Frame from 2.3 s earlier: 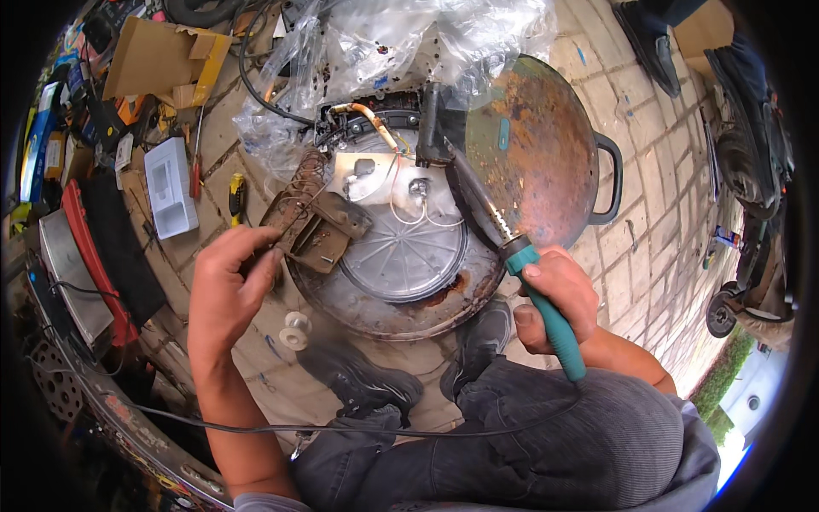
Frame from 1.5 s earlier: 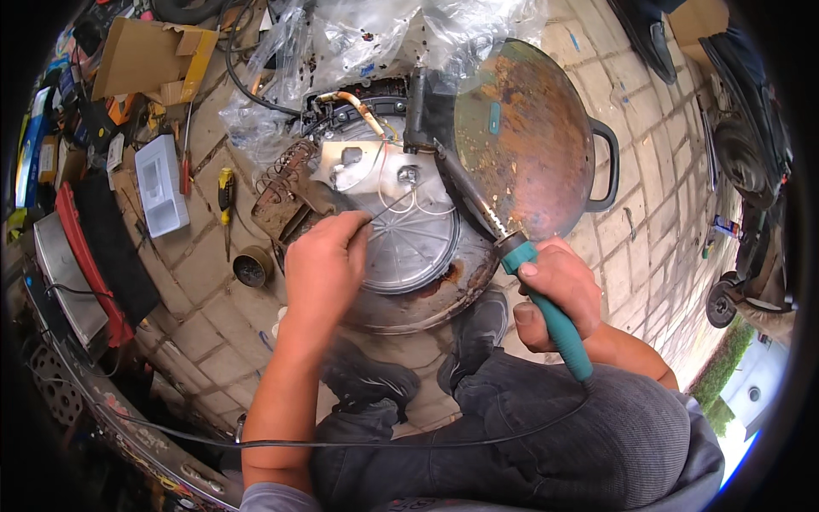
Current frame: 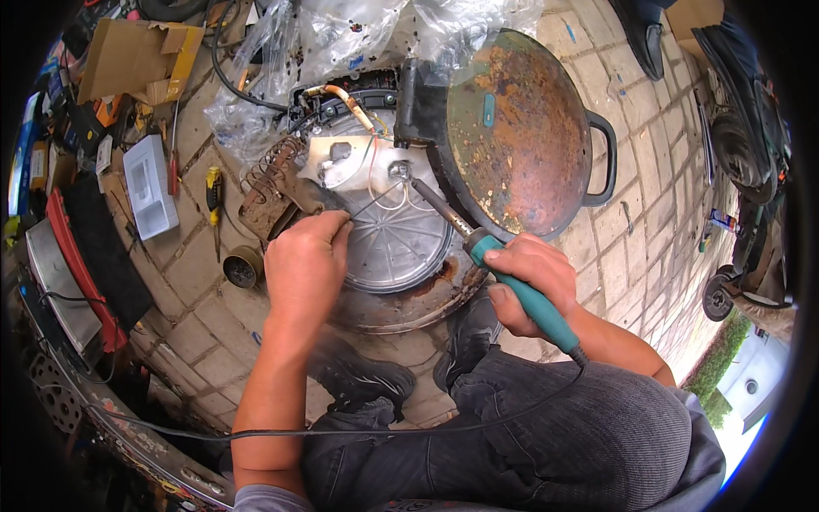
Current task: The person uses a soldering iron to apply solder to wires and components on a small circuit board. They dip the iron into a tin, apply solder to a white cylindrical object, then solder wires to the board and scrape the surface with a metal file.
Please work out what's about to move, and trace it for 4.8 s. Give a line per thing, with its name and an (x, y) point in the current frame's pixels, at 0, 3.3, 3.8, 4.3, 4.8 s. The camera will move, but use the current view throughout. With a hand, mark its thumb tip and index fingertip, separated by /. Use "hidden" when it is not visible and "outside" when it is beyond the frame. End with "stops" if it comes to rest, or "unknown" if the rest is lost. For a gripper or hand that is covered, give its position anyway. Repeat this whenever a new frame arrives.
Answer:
soldering iron with teal handle: (484, 246) (480, 238) (481, 239) (498, 241) (511, 227)
right hand: (493, 284)/(491, 252) (489, 272)/(489, 241) (489, 275)/(491, 242) (494, 296)/(505, 255) (493, 302)/(519, 249)

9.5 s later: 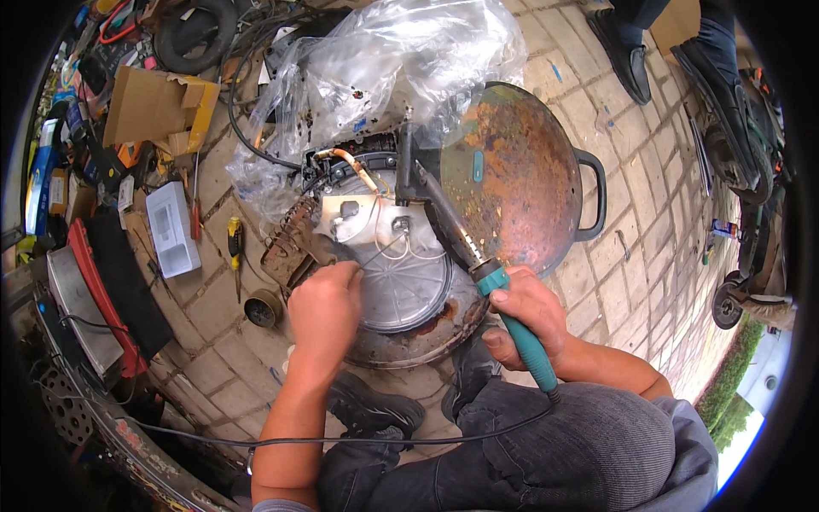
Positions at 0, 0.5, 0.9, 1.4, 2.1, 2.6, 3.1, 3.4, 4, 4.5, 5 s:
soldering iron with teal handle: (490, 278) (490, 276) (489, 277) (489, 279) (496, 275) (507, 278) (503, 273) (501, 272) (499, 266) (445, 304) (370, 267)
thin metal rod with hooked end: (374, 257) (373, 257) (373, 258) (363, 313) (223, 331) stops

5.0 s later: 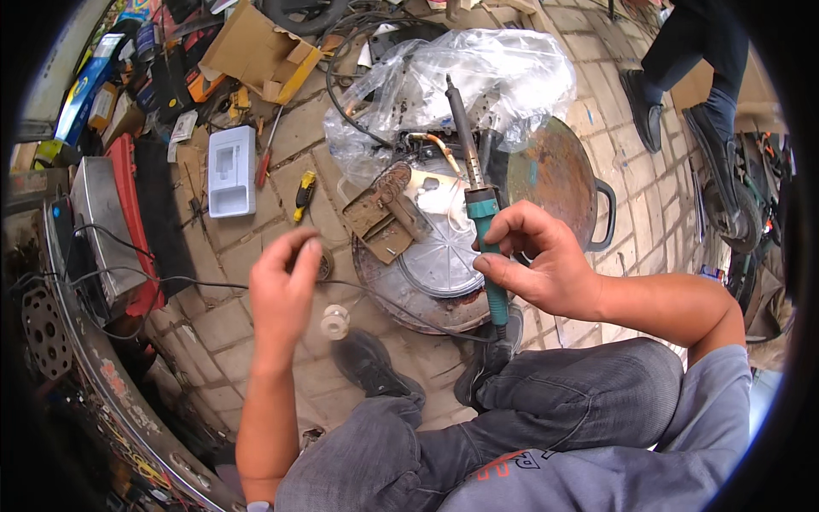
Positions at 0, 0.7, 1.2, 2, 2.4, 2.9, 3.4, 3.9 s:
soldering iron with teal handle: (482, 209) (464, 208) (441, 190) (478, 221) (470, 221) (486, 239) (504, 240) (482, 239)
rusty soldering iron stand with coil: (385, 215) (341, 222) (251, 212) (263, 239) (251, 249) (257, 237) stops
left hand: (318, 243)/(319, 233) (301, 225)/(304, 219) (228, 233)/(230, 229) (247, 259)/(248, 256) (238, 268)/(239, 266) (382, 229)/(381, 212) (403, 209)/(407, 198) (396, 234)/(397, 200)
right hand: (479, 268)/(486, 246) (445, 242)/(446, 228) (411, 216)/(418, 193) (444, 239)/(441, 223) (429, 247)/(428, 227) (443, 269)/(448, 244) (471, 268)/(473, 242) (464, 281)/(453, 248)

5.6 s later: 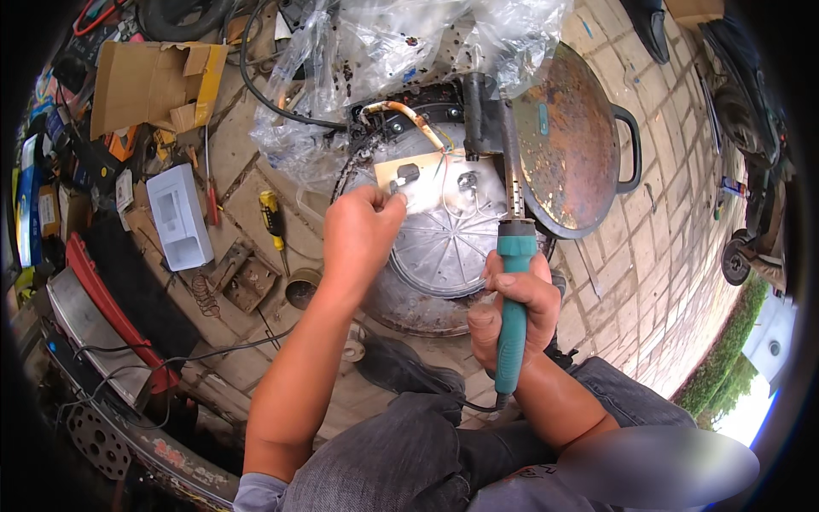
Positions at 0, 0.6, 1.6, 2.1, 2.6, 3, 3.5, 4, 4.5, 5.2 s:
soldering iron with teal handle: (517, 241) (524, 242) (527, 242) (518, 245) (516, 251) (358, 308) (270, 380) (242, 354) (248, 347) (248, 347)
white solder spool: (354, 343) (354, 343) (354, 343) (354, 343) (354, 343) (354, 343) (354, 343) (354, 343) (349, 337) (325, 331)
small metal terminal on white wire: (393, 188) (421, 204) (417, 207) (395, 186) stops
left hand: (398, 199)/(385, 211) (424, 215)/(416, 207) (393, 205)/(402, 198) (393, 220)/(393, 215) (383, 243)/(391, 216) (336, 339)/(359, 331) (335, 421)/(345, 415) (294, 403)/(304, 392) (270, 383)/(261, 370) (334, 362)/(304, 329)
right hand: (456, 316)/(496, 276) (460, 321)/(503, 281) (460, 321)/(505, 281) (453, 321)/(498, 281) (454, 322)/(494, 286) (372, 348)/(337, 328) (297, 397)/(283, 389) (260, 381)/(248, 364) (364, 371)/(348, 354) (351, 359)/(335, 342)

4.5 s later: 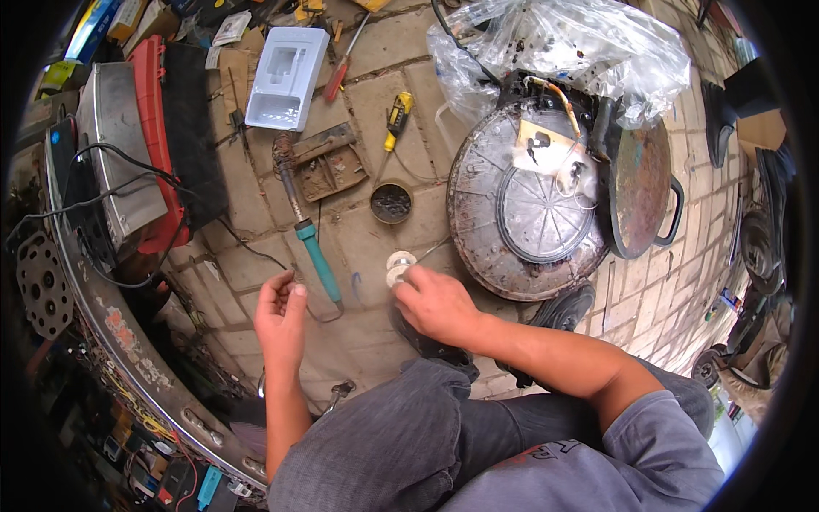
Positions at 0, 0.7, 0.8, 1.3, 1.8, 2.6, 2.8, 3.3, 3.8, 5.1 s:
white solder spool: (401, 269) (380, 254) stops
flat metal file: (618, 293) (618, 293) (618, 293) (618, 293) (608, 294) (508, 137) (512, 148) (511, 150) (502, 132) (510, 160)
left hand: (299, 285)/(289, 270) (371, 290)/(355, 244) (383, 285)/(368, 242) (466, 244)/(470, 220) (511, 198)/(533, 162) (502, 214)/(513, 173) stops
right hand: (401, 309)/(393, 284) (396, 290)/(388, 267) (453, 318)/(455, 299) (592, 308)/(602, 302) (605, 305)/(614, 295) (521, 195)/(523, 158) (526, 207)/(528, 171) (525, 208)/(527, 173) (517, 197)/(520, 158) (518, 213)/(524, 175)

